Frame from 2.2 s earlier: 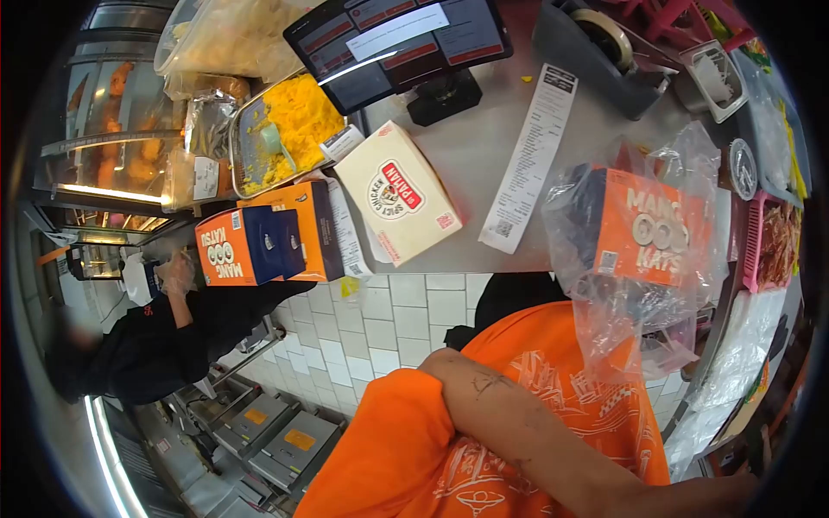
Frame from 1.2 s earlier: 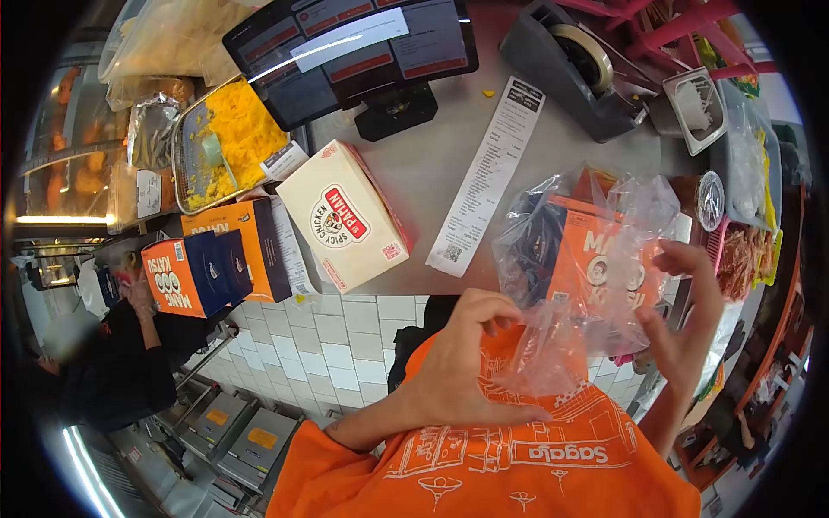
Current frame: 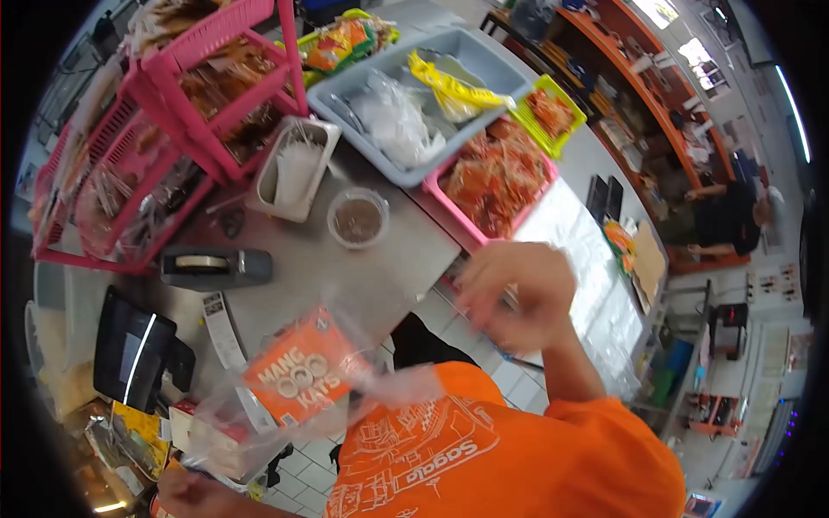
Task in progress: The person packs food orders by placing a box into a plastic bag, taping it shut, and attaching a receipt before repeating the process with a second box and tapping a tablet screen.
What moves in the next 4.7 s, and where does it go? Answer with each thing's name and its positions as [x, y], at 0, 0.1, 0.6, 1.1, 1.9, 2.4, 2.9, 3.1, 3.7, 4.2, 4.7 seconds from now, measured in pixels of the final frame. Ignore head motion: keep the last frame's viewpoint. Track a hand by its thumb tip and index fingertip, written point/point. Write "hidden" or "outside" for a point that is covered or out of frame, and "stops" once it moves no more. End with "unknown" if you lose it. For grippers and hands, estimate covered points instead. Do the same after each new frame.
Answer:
orange and navy Mang Katsu box: [301, 369] [307, 364] [322, 330] [322, 330] [303, 373] [277, 402] [252, 445] [274, 424] [268, 404] [276, 422] [296, 382]
clear plastic takeaway bag: [291, 388] [297, 388] [313, 324] [313, 324] [294, 376] [269, 410] [226, 436] [249, 410] [248, 388] [257, 421] [308, 367]
crumpled translucent plastic bag: [392, 119] [392, 119] [405, 119] [402, 73] [260, 184] [227, 433] [199, 501] [247, 414] hidden hidden hidden
left hand: [169, 499]/[167, 482] outside/[170, 499] [461, 187]/[455, 189] [397, 96]/[380, 89] [280, 411]/[223, 418] [278, 442]/[258, 439] [208, 476]/[198, 467] [211, 481]/[206, 481] [212, 496]/[206, 500] [282, 480]/[194, 433] [301, 385]/[270, 368]
right hand: [472, 300]/[472, 289] [511, 216]/[511, 209] [410, 120]/[407, 111] [431, 77]/[425, 84] [354, 182]/[320, 158] [307, 425]/[267, 422] [290, 476]/[235, 458] [264, 451]/[251, 437] [271, 456]/[252, 443] [381, 455]/[316, 356] [312, 383]/[274, 362]

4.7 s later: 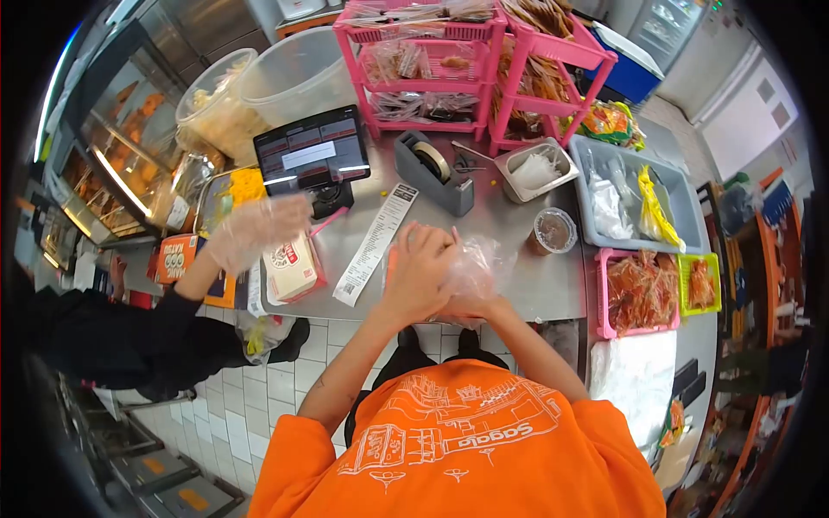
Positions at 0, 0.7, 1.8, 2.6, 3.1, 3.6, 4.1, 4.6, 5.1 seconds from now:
orange and navy Mang Katsu box: [438, 275] [466, 305] [481, 271] [459, 281] [463, 259] [461, 275] stops
clear plastic takeaway bag: [456, 275] [439, 309] [445, 269] [449, 296] [460, 298] [443, 264] [439, 276] stops
left hand: [449, 274]/[447, 243] [447, 287]/[454, 266] [454, 242]/[454, 223] [463, 292]/[459, 282] [457, 289]/[458, 277] [457, 267]/[450, 266] [449, 275]/[448, 277] stops
right hand: [439, 290]/[438, 250] [435, 316]/[408, 281] [526, 260]/[504, 249] [560, 142]/[560, 139] [474, 268]/[472, 258] [459, 296]/[459, 288] [464, 291]/[465, 291] [457, 297]/[462, 295] [459, 286]/[464, 284]

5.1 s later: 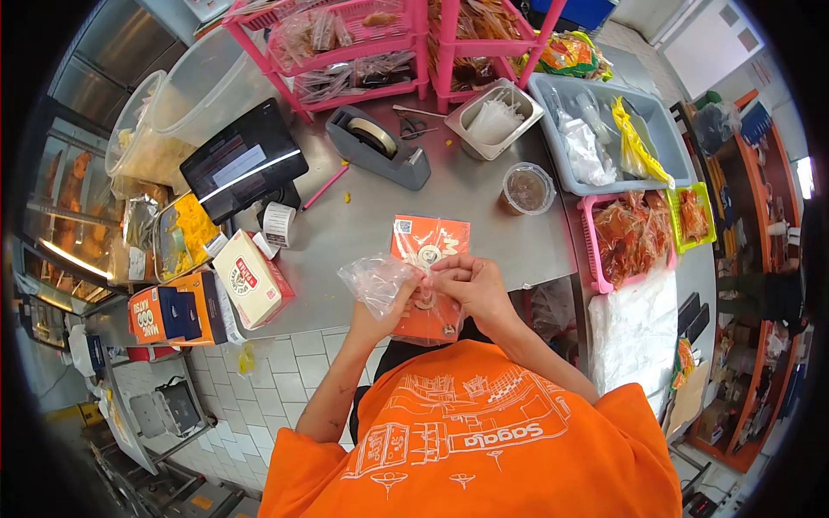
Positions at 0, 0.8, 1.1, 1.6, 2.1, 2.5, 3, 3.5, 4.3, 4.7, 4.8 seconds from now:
orange and navy Mang Katsu box: [429, 272] [396, 288] [385, 293] [320, 305] [309, 287] stops
clear plastic takeaway bag: [404, 278] [395, 299] [387, 302] [319, 311] [304, 299] stops
long printed receipt: [277, 225] [277, 225] [277, 225] [277, 225] [282, 217] [302, 272] [275, 348] [236, 348] [393, 399] [395, 358] [394, 357]
left hand: [416, 274]/[417, 277] [406, 290]/[403, 276] [412, 290]/[405, 272] [338, 323]/[344, 307] [262, 231]/[249, 223] [278, 308]/[274, 292] [239, 360]/[237, 346] [161, 332]/[165, 320] [401, 370]/[414, 352] [371, 329]/[370, 312] [366, 326]/[367, 310]
right hand: [428, 285]/[433, 278] [459, 269]/[457, 263] [432, 283]/[430, 277] [309, 194]/[285, 185] [299, 192]/[277, 174] [303, 201]/[283, 184] [245, 340]/[243, 326] [264, 382]/[277, 376] [408, 140]/[414, 145] [425, 158]/[419, 159] [433, 174]/[428, 175]

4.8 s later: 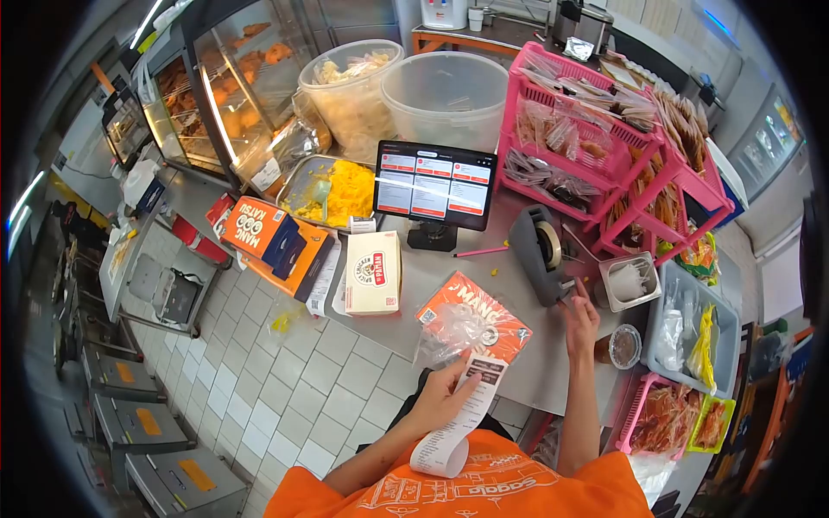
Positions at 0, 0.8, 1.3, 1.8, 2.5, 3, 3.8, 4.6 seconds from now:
long printed receipt: [461, 414] [517, 350] [518, 358] [494, 343] [500, 346] [514, 340] [520, 347] [505, 347]
left hand: [479, 380]/[484, 369] [522, 348]/[529, 339] [525, 349]/[533, 339] [474, 368]/[472, 352] [463, 365]/[465, 367] [478, 367]/[478, 364] [484, 386]/[487, 386] [467, 363]/[450, 335]
right hand: [576, 299]/[571, 297] [584, 358]/[573, 350] [547, 342]/[540, 332] [531, 303]/[526, 299] [520, 318]/[526, 315] [556, 272]/[554, 277] [565, 339]/[561, 339] [484, 404]/[474, 415]

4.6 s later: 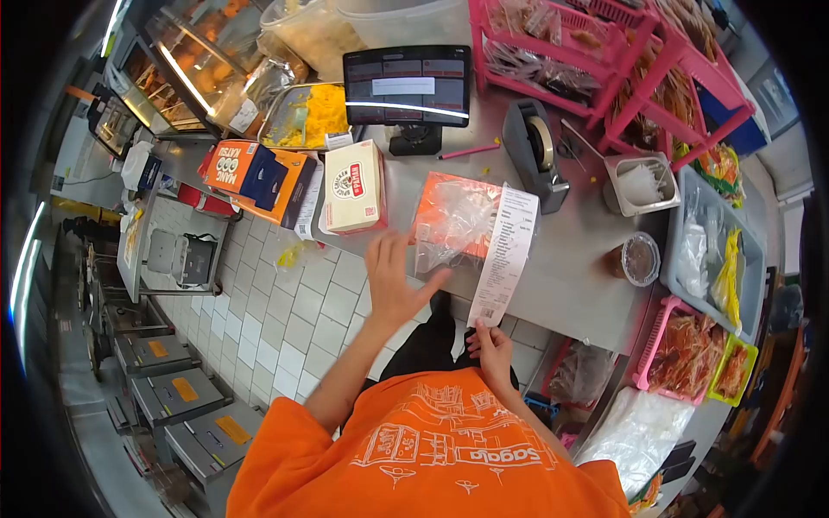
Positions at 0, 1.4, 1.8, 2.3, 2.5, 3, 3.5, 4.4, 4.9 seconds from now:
orange and navy Mang Katsu box: [462, 218] [277, 247] [276, 253] [281, 269] [282, 274] [282, 277] [302, 284] [451, 483] outside
clear plastic takeaway bag: [457, 227] [278, 248] [280, 253] [283, 266] [283, 270] [284, 272] [304, 277] [443, 457] outside
long printed receipt: [505, 256] [264, 247] [270, 254] [276, 271] [276, 275] [275, 277] [300, 284] [467, 495] outside
left hand: [448, 271]/[424, 239] [238, 218]/[271, 216] [243, 224]/[273, 222] [248, 238]/[276, 236] [249, 242]/[276, 240] [247, 244]/[273, 242] [280, 243]/[304, 245] [437, 472]/[466, 469] [552, 447]/[573, 433]
right hand: [480, 322]/[471, 335] [412, 116]/[419, 91] [369, 126]/[367, 103] [368, 137]/[365, 115] [372, 137]/[370, 114] [367, 132]/[363, 108] [382, 193]/[387, 166] [430, 472]/[444, 468] unknown

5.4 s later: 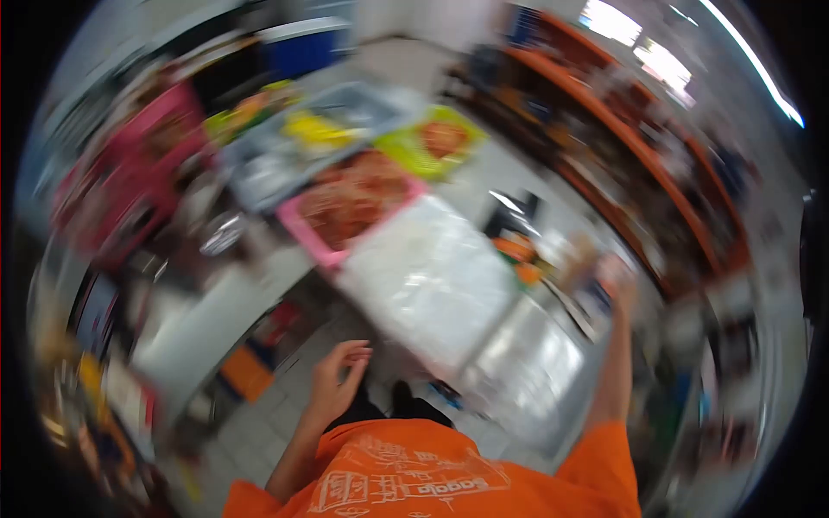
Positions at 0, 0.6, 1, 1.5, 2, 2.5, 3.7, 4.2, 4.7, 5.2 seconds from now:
orange and navy Mang Katsu box: [589, 287] hidden hidden hidden hidden hidden [609, 281] [613, 309] [609, 311] [617, 305]
clear plastic takeaway bag: [592, 282] hidden hidden hidden hidden hidden [619, 279] [619, 317] [614, 321] [621, 318]
cream Paman chicken box: [129, 399] [129, 399] [131, 383] [157, 367] [159, 367] [153, 366] hidden hidden hidden hidden
left hand: [363, 361]/[364, 344] [202, 420]/[189, 425] [141, 392]/[117, 388] [161, 391]/[148, 367] [160, 388]/[148, 367] [159, 386]/[139, 368] [390, 401]/[385, 377] [377, 407]/[365, 387] [378, 403]/[372, 383] [372, 408]/[366, 395]
right hand: [615, 277]/[622, 275] [251, 388]/[243, 387] [150, 352]/[142, 349] [154, 267]/[162, 271] [177, 282]/[181, 282] [160, 353]/[159, 339] [615, 270]/[636, 291] [642, 337]/[635, 325] [638, 346]/[629, 336] [643, 339]/[638, 330]

